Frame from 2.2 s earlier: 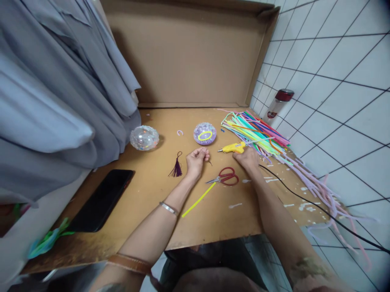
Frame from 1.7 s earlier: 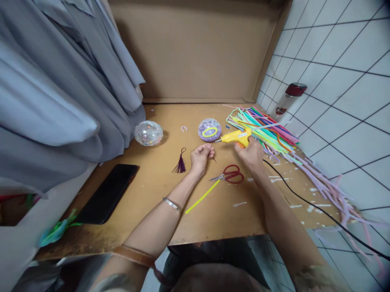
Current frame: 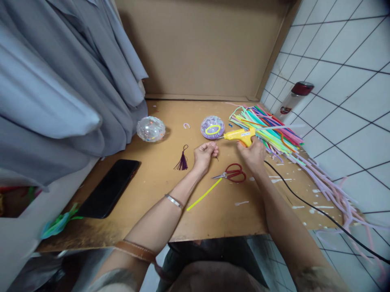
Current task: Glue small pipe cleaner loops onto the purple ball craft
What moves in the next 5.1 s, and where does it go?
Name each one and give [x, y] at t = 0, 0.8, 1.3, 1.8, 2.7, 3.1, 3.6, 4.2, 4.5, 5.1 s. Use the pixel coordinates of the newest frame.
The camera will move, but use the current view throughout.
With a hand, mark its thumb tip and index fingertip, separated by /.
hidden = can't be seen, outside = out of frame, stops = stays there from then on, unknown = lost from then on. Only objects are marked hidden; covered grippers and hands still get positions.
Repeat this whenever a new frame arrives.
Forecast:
yellow hot glue gun: [242, 135] [245, 144] [251, 145] stops
purple ball craft with yellow ring: [213, 127] [213, 127] [213, 127] [213, 127] [213, 127] [212, 127] [214, 138] stops
left hand: [219, 141]/[215, 145] [219, 142]/[216, 145] [224, 146]/[215, 141] [225, 147]/[217, 138] [202, 132]/[201, 136] [206, 130]/[205, 134] unknown
right hand: [239, 142]/[246, 141] [244, 145]/[251, 143] [221, 148]/[221, 148] [221, 149]/[221, 148] [239, 132]/[241, 135] [223, 120]/[227, 123] [224, 135]/[227, 137] [222, 139]/[222, 141] [219, 144]/[217, 145] [220, 144]/[218, 145]

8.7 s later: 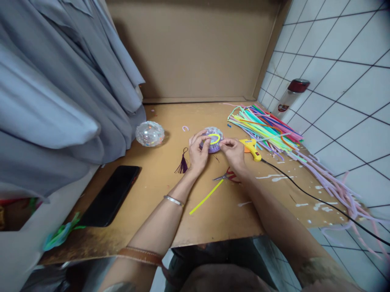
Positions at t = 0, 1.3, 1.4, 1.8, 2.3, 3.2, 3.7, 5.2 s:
left hand: [210, 139]/[211, 140] [209, 139]/[210, 139] [205, 137]/[206, 138] [199, 136]/[200, 137] [200, 135]/[200, 137] [206, 137]/[206, 138] [205, 137]/[206, 138] [200, 136]/[201, 137]
right hand: [220, 144]/[219, 144] [218, 145]/[218, 147] [219, 146]/[219, 147] [222, 144]/[222, 139] [221, 145]/[220, 142] [233, 139]/[230, 136] [225, 143]/[221, 137] [222, 144]/[219, 133]

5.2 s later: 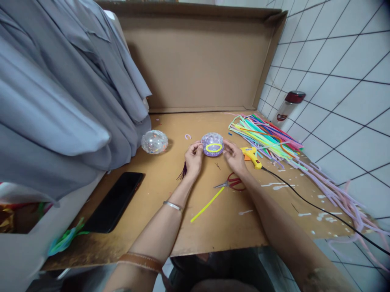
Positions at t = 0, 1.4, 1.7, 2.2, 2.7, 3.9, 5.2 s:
yellow hot glue gun: [251, 154] [251, 154] [251, 154] [251, 154] [251, 154] [251, 154] [240, 138]
left hand: [202, 145]/[202, 145] [221, 151]/[220, 152] [216, 148]/[215, 149] [218, 150]/[217, 152] [219, 151]/[216, 155] [217, 152]/[215, 156] [216, 148]/[214, 150]
right hand: [223, 152]/[219, 141] [220, 149]/[218, 152] [223, 145]/[222, 149] [221, 147]/[220, 151] [220, 148]/[218, 152] [241, 143]/[238, 143] [237, 145]/[242, 141]

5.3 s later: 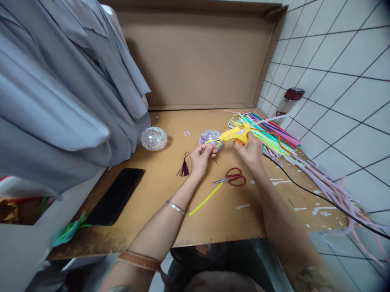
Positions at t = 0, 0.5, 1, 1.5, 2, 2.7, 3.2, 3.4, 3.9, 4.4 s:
yellow hot glue gun: [237, 134] [237, 134] [236, 134] [236, 134] [236, 134] [236, 134] [245, 134] [246, 140] [241, 146] [250, 150]
left hand: [214, 144]/[213, 147] [214, 144]/[213, 148] [215, 144]/[213, 148] [214, 144]/[213, 148] [214, 145]/[213, 148] [214, 145]/[213, 148] [217, 146]/[216, 150] [224, 151]/[222, 154] [224, 152]/[223, 157] [220, 150]/[218, 155]
right hand: [236, 141]/[241, 138] [235, 142]/[240, 138] [236, 142]/[240, 139] [236, 142]/[240, 139] [236, 142]/[239, 139] [235, 142]/[239, 138] [241, 140]/[250, 140] [242, 144]/[251, 144] [242, 145]/[250, 140] [223, 148]/[222, 149]

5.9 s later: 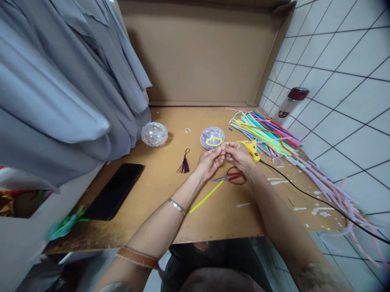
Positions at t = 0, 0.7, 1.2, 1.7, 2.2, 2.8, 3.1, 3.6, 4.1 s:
left hand: [223, 148]/[222, 150] [224, 150]/[222, 150] [225, 149]/[221, 150] [224, 149]/[221, 150] [221, 152]/[220, 152] [221, 148]/[218, 151] [221, 147]/[218, 151] [217, 145]/[215, 148] [217, 143]/[214, 147]
right hand: [219, 148]/[221, 149] [221, 148]/[221, 148] [221, 146]/[221, 147] [226, 140]/[229, 142] [229, 135]/[232, 146] [219, 134]/[218, 122] [215, 134]/[215, 125] stops

